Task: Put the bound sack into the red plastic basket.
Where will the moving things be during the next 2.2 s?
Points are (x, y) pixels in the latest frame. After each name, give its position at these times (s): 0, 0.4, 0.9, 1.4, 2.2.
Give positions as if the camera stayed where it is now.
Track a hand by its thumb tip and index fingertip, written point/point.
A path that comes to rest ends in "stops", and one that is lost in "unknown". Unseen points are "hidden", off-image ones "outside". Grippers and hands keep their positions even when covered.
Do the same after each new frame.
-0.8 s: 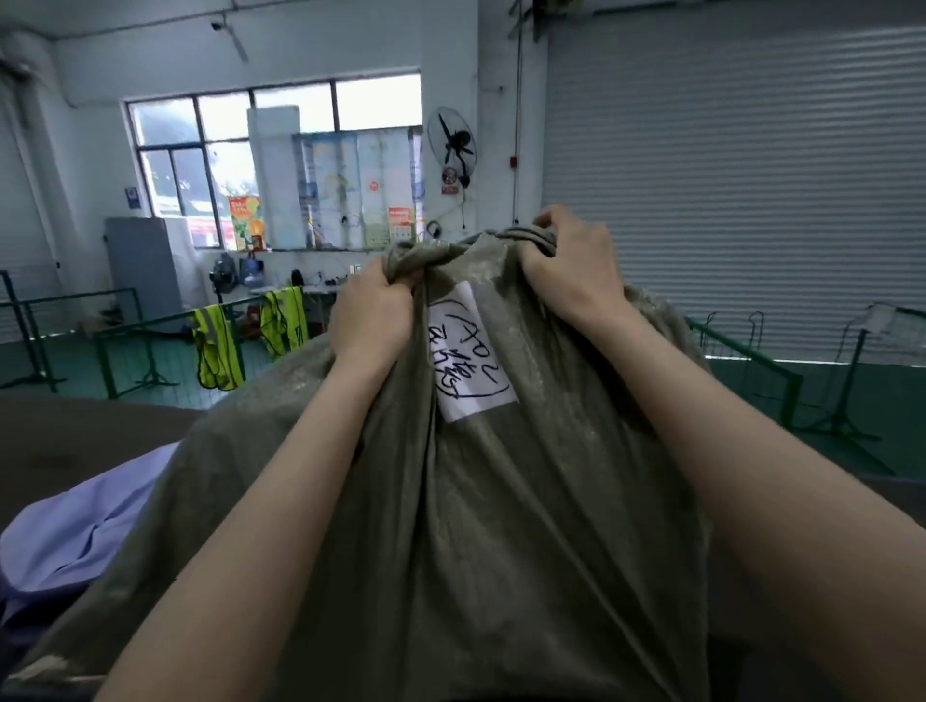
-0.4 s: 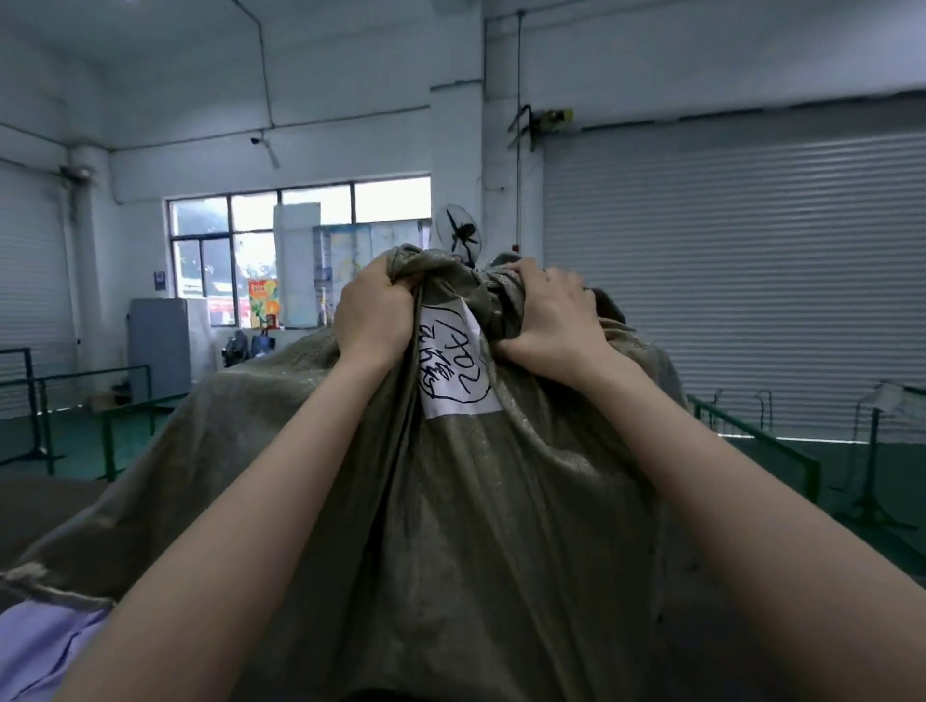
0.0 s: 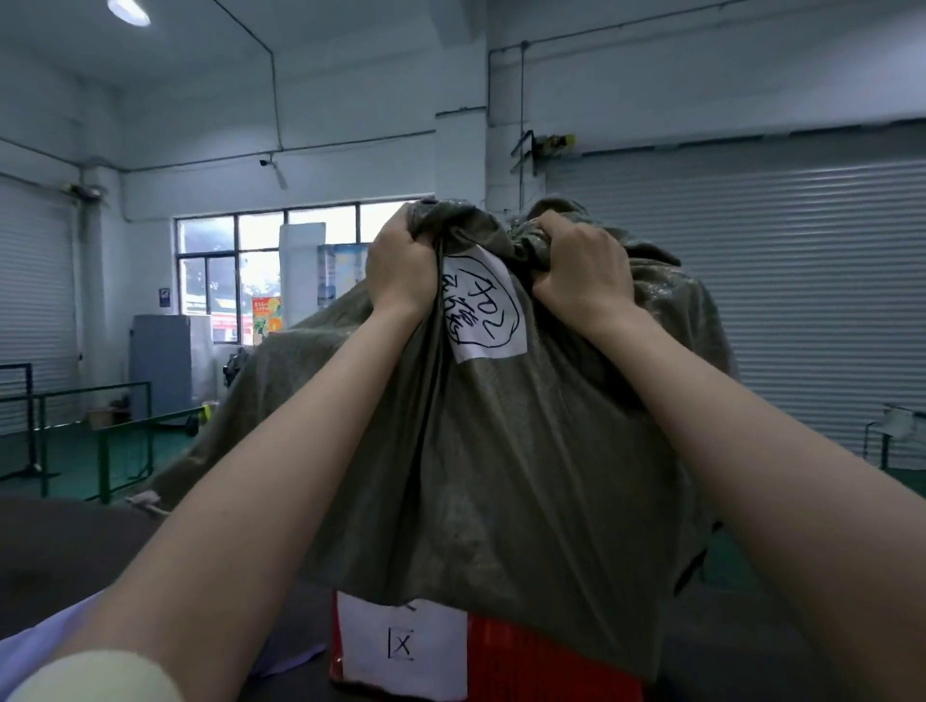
olive-green tied sack with white label: (485, 420) (499, 395) (491, 395) (481, 434) (518, 495)
left hand: (423, 226)/(433, 211) (443, 242)/(455, 231) (442, 294)/(450, 286) (431, 350)/(435, 342) (472, 503)/(470, 497)
right hand: (553, 256)/(537, 224) (565, 265)/(564, 251) (530, 305)/(527, 294) (507, 356)/(503, 346) (509, 490)/(514, 477)

